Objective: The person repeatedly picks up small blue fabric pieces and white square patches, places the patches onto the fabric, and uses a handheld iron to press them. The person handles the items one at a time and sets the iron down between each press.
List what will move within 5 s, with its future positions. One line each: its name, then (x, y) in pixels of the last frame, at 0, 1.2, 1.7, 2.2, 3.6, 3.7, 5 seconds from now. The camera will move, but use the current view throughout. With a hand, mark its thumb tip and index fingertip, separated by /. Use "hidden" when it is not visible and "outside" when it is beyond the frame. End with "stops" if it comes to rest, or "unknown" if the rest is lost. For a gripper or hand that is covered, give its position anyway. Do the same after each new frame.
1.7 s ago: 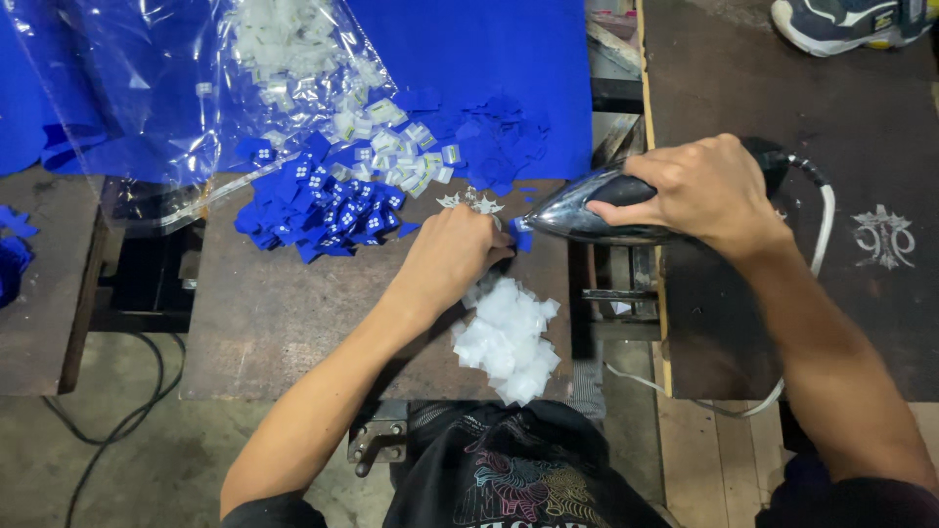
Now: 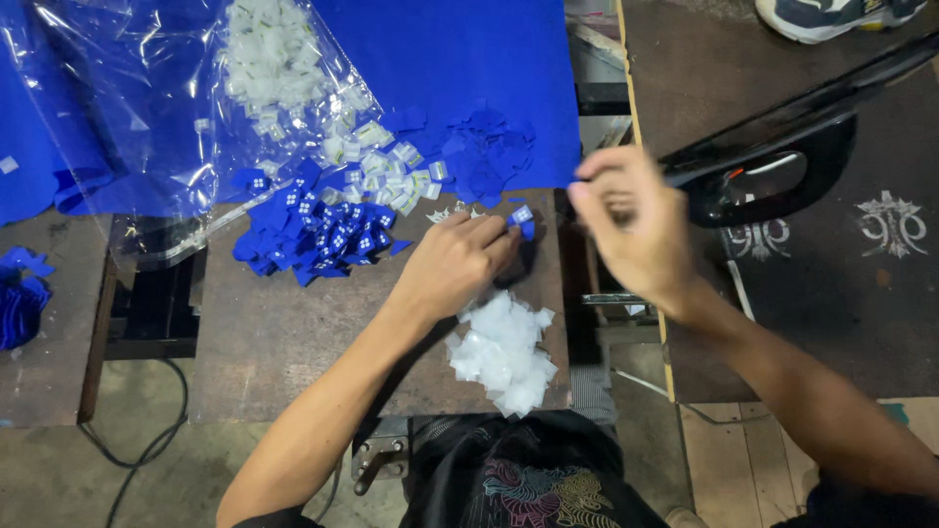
small blue fabric piece: (524, 224) (519, 214) (481, 191) hidden hidden hidden hidden
left hand: (514, 247)/(500, 250) (516, 210)/(514, 193) (468, 190)/(475, 171) (303, 206)/(303, 194) (307, 135)/(323, 149) (305, 137)/(319, 149) (366, 147)/(376, 132)
right hand: (583, 186)/(591, 171) (520, 212)/(526, 202) (532, 212)/(536, 205) (494, 304)/(507, 299) (511, 251)/(497, 202) (511, 251)/(497, 202) (512, 250)/(496, 210)

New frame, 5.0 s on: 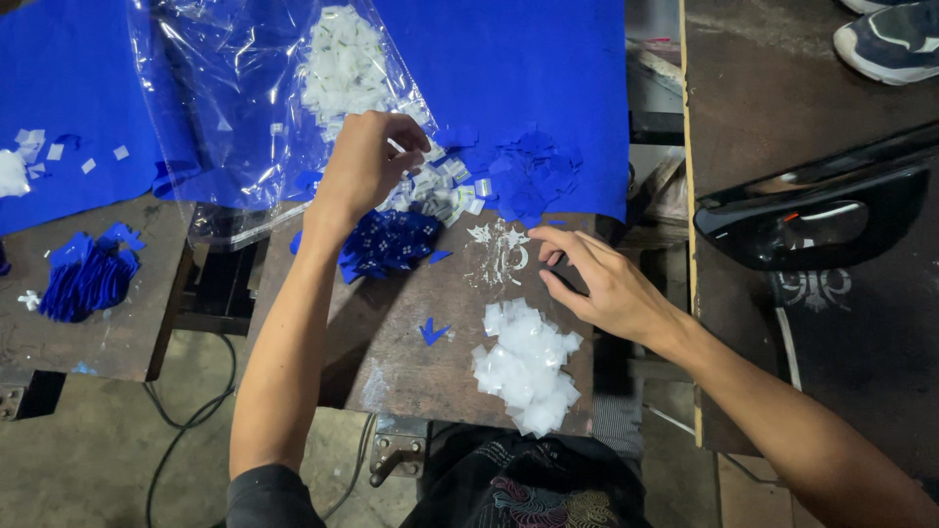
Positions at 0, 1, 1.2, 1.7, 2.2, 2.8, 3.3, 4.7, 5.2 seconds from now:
small blue fabric piece: hidden hidden hidden hidden hidden hidden (553, 213) (544, 264) (543, 268)
translucent white square patch: (396, 145) (561, 234) (561, 235) (553, 242) (566, 231) (575, 224) (580, 219) (555, 250) (546, 256)
left hand: (418, 162)/(429, 149) (556, 235)/(560, 193) (557, 236)/(556, 201) (550, 235)/(544, 208) (544, 216)/(534, 199) (526, 216)/(532, 173) (542, 218)/(553, 206) (537, 272)/(533, 261) (534, 275)/(528, 262)
right hand: (545, 272)/(532, 232) (561, 243)/(571, 219) (561, 241)/(568, 226) (556, 240)/(556, 238) (563, 235)/(567, 237) (579, 228)/(580, 222) (584, 226)/(586, 220) (558, 256)/(554, 254) (545, 263)/(543, 260)

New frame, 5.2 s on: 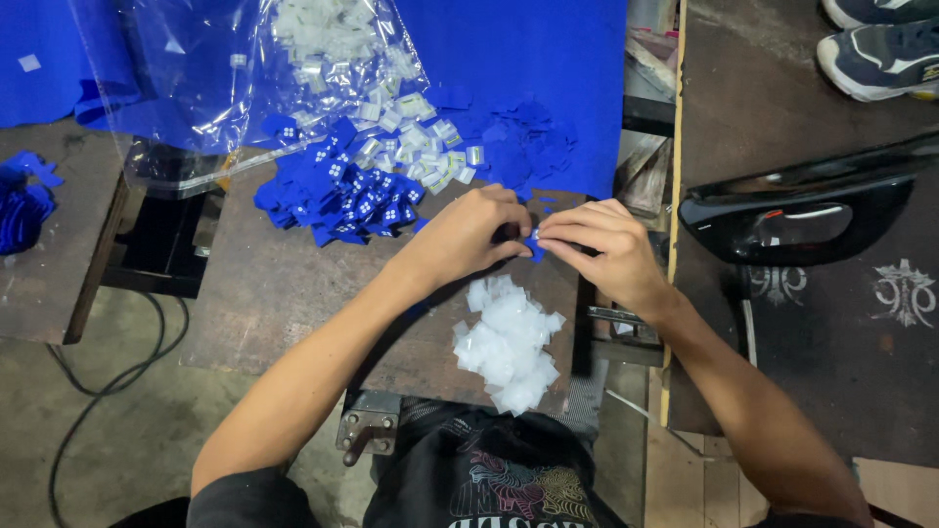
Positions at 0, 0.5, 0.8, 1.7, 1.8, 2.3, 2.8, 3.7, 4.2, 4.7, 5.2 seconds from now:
black handheld iron: (801, 205) (801, 205) (801, 205) (801, 205) (801, 205) (814, 195) (770, 169) (663, 224) stops
left hand: (526, 253)/(521, 238) (524, 254)/(523, 235) (522, 253)/(524, 234) (524, 256)/(524, 234) (527, 258)/(522, 238) (520, 260)/(515, 240) (521, 258)/(494, 238) (520, 258)/(484, 244) stops
right hand: (542, 241)/(541, 238) (541, 240)/(539, 238) (542, 240)/(537, 234) (574, 215)/(564, 200) (633, 213)/(627, 193) (842, 242)/(848, 239) (814, 130)/(835, 158) (610, 218)/(667, 205) stops

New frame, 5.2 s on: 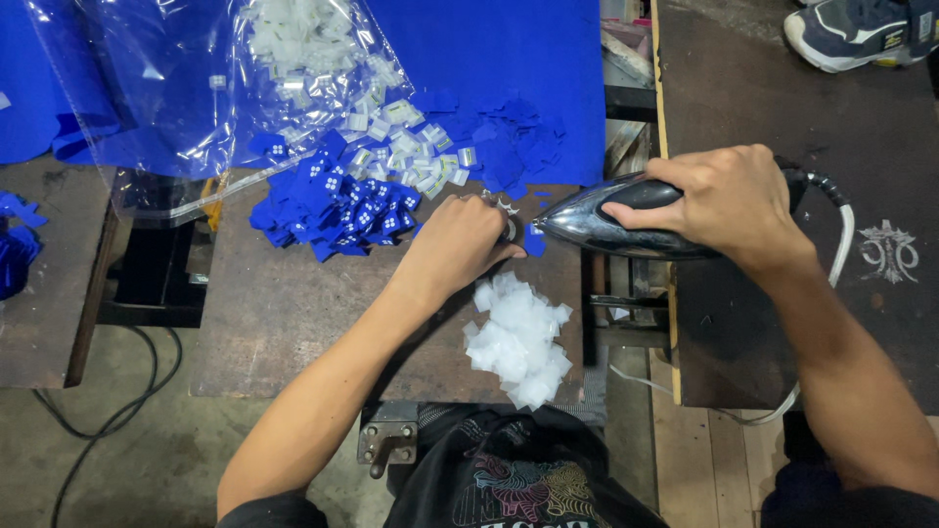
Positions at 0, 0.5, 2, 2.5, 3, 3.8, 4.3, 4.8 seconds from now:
black handheld iron: (660, 210) (660, 215) (808, 178) (801, 183) stops
small blue fabric piece: (534, 239) (534, 239) (540, 235) (562, 219) (559, 194) (563, 206) (565, 213) (558, 210)
translucent white square patch: (536, 227) (536, 227) (539, 227) (563, 213) (561, 185) (565, 196) (565, 202) (581, 196)
left hand: (522, 254)/(486, 242) (522, 255)/(485, 241) (535, 247)/(515, 250) (550, 233)/(544, 230) (554, 197)/(554, 186) (559, 204)/(561, 197) stops
right hand: (609, 207)/(662, 190) (610, 210)/(669, 198) (886, 192)/(843, 194) (651, 210)/(645, 206) (568, 201)/(567, 191) (575, 206)/(591, 187) (587, 196)/(585, 190) (598, 189)/(595, 187)

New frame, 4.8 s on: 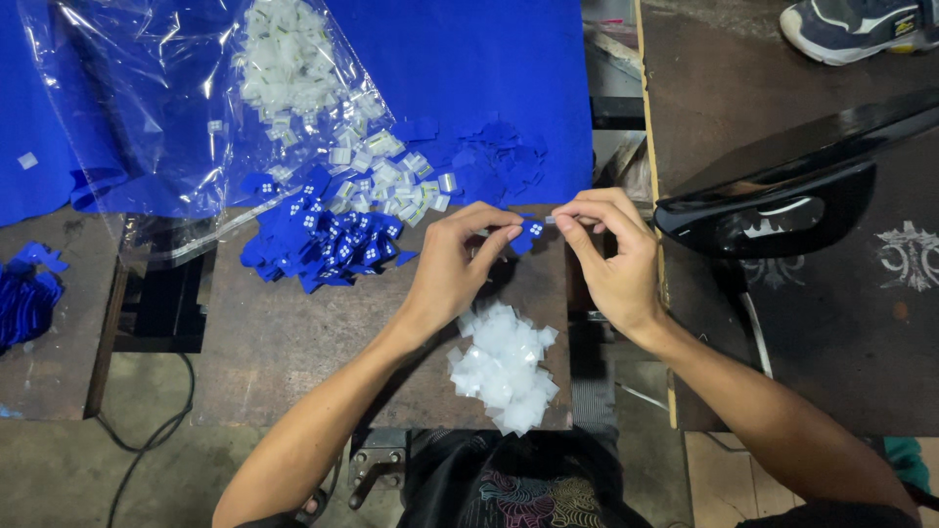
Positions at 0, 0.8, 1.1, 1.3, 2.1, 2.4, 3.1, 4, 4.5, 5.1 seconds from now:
small blue fabric piece: hidden hidden hidden hidden hidden hidden hidden hidden (509, 239) (516, 266)
translucent white square patch: hidden hidden hidden hidden hidden hidden (531, 257) (544, 241) (545, 237) (528, 244)
left hand: (519, 229)/(528, 222) (290, 240)/(297, 230) (293, 191)/(298, 190) (345, 179)/(352, 180) (354, 173)/(356, 181) (354, 168)/(368, 181) (526, 270)/(521, 266) (492, 207)/(491, 187) (494, 248)/(505, 241) (507, 270)/(504, 266)
right hand: (558, 216)/(556, 214) (497, 332)/(501, 336) (502, 321)/(505, 324) (506, 309)/(508, 308) (515, 295)/(517, 298) (524, 277)/(525, 281) (534, 264)/(543, 255) (542, 248)/(543, 242) (544, 243)/(544, 238) (530, 252)/(526, 249)

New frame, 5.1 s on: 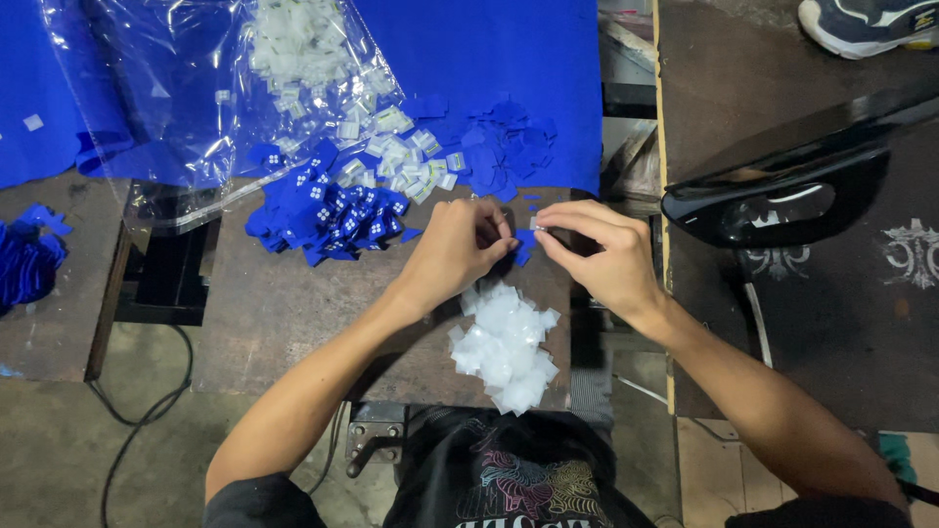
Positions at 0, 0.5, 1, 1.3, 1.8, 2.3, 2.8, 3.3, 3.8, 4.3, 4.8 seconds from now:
black handheld iron: (785, 183) (785, 183) (785, 183) (785, 183) (785, 183) (785, 183) (786, 179) (701, 207) (660, 228) (651, 230) (652, 233)
translucent white square patch: (536, 223) (522, 235) stops
left hand: (513, 248)/(510, 244) (503, 261)/(502, 250) (507, 261)/(506, 251) (508, 263)/(505, 252) (508, 263)/(504, 254) (516, 263)/(495, 261) (510, 262)/(490, 261) (508, 263)/(471, 219) stops
right hand: (538, 229)/(535, 225) (526, 242)/(523, 238) (525, 241)/(522, 230) (523, 241)/(520, 231) (528, 233)/(524, 227) (795, 229)/(780, 223) (836, 205)/(830, 209) (665, 176)/(708, 155) (599, 226)/(655, 208) (592, 230)/(642, 206) (593, 235)/(633, 207)

